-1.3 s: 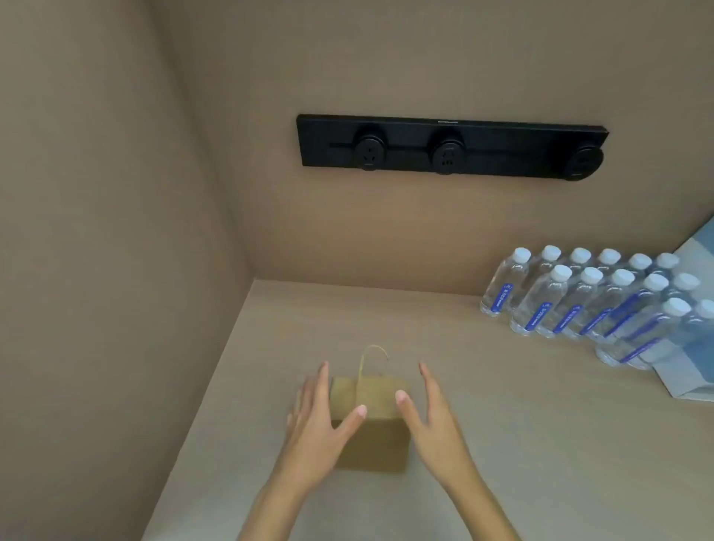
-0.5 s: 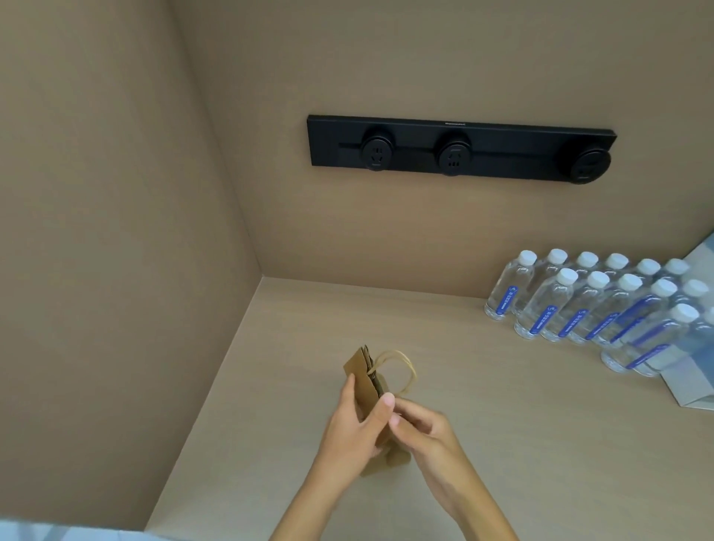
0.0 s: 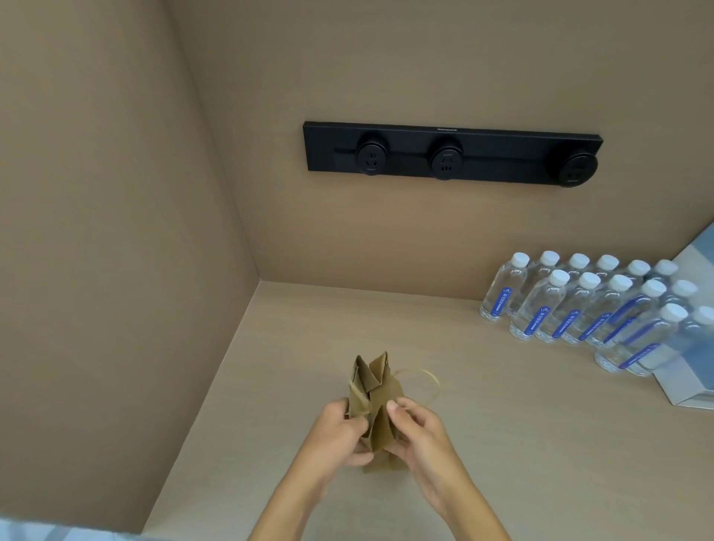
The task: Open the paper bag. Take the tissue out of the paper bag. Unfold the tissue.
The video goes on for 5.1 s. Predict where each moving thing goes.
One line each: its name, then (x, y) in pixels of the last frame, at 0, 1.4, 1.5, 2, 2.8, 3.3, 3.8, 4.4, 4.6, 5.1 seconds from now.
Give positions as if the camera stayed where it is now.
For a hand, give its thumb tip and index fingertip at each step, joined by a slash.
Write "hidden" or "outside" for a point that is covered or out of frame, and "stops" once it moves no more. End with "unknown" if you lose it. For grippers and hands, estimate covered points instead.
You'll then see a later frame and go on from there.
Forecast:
brown paper bag: (376, 413) (384, 424) (385, 424) (398, 433) (387, 419) (387, 419) (387, 419) (387, 419) (387, 419) (384, 401)
white tissue: hidden (373, 434) (375, 435) (383, 421) (400, 389) (417, 347) (407, 348) (414, 347) (410, 358) (390, 383)
left hand: (360, 428)/(379, 417) (338, 425)/(360, 388) (338, 430)/(365, 384) (351, 442)/(375, 384) (343, 370)/(353, 356) (400, 342)/(409, 343) (396, 328)/(399, 335) (396, 319)/(397, 321) (394, 327)/(391, 333) (369, 399)/(366, 393)
right hand: (388, 407)/(372, 413) (423, 443)/(416, 448) (424, 440)/(419, 431) (387, 445)/(376, 429) (416, 381)/(412, 340) (412, 354)/(419, 309) (413, 334)/(399, 322) (430, 334)/(409, 318) (415, 347)/(401, 330) (402, 388)/(403, 385)

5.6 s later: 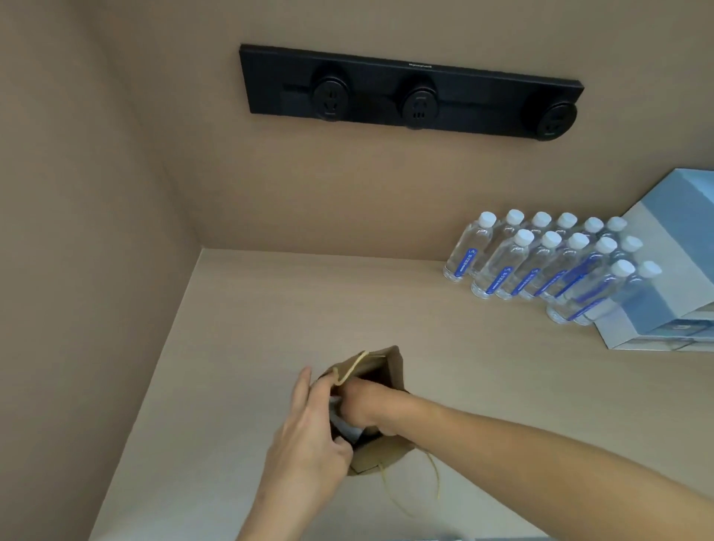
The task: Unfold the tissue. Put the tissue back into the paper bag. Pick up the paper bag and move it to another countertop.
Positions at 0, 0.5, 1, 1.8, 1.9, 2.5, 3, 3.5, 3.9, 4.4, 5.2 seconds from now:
brown paper bag: (368, 413) (366, 412) (366, 418) (362, 408) (365, 409) (384, 410) (386, 407) (387, 409) (390, 423) (389, 428) outside
left hand: (331, 437)/(335, 367) (329, 436)/(328, 371) (328, 439)/(323, 375) (328, 433)/(314, 373) (329, 433)/(314, 374) (351, 430)/(337, 363) (362, 418)/(349, 360) (339, 353)/(358, 367) (363, 420)/(372, 397) (364, 417)/(368, 416) outside
right hand: (345, 408)/(341, 404) (358, 409)/(361, 400) (339, 424)/(341, 418) (373, 426)/(380, 430) (380, 426)/(384, 427) (394, 413)/(384, 411) (378, 415)/(370, 415) (437, 361)/(421, 355) (407, 407)/(409, 388) (417, 414)/(417, 416) outside

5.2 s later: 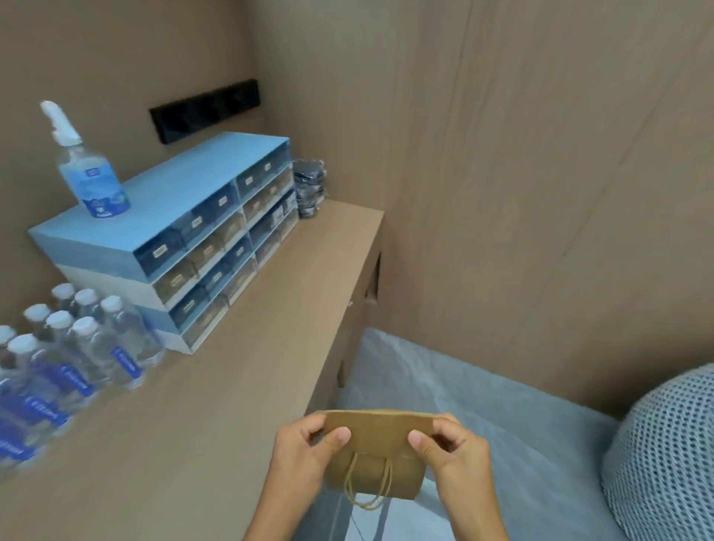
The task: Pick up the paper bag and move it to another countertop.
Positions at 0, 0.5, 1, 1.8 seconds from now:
brown paper bag: (377, 452) (451, 316) (430, 221) (324, 216)
left hand: (347, 438)/(354, 427) (432, 300)/(440, 296) (415, 214)/(419, 210) (312, 219)/(315, 217)
right hand: (407, 439)/(408, 443) (475, 313)/(473, 313) (446, 216)/(444, 213) (323, 208)/(323, 206)

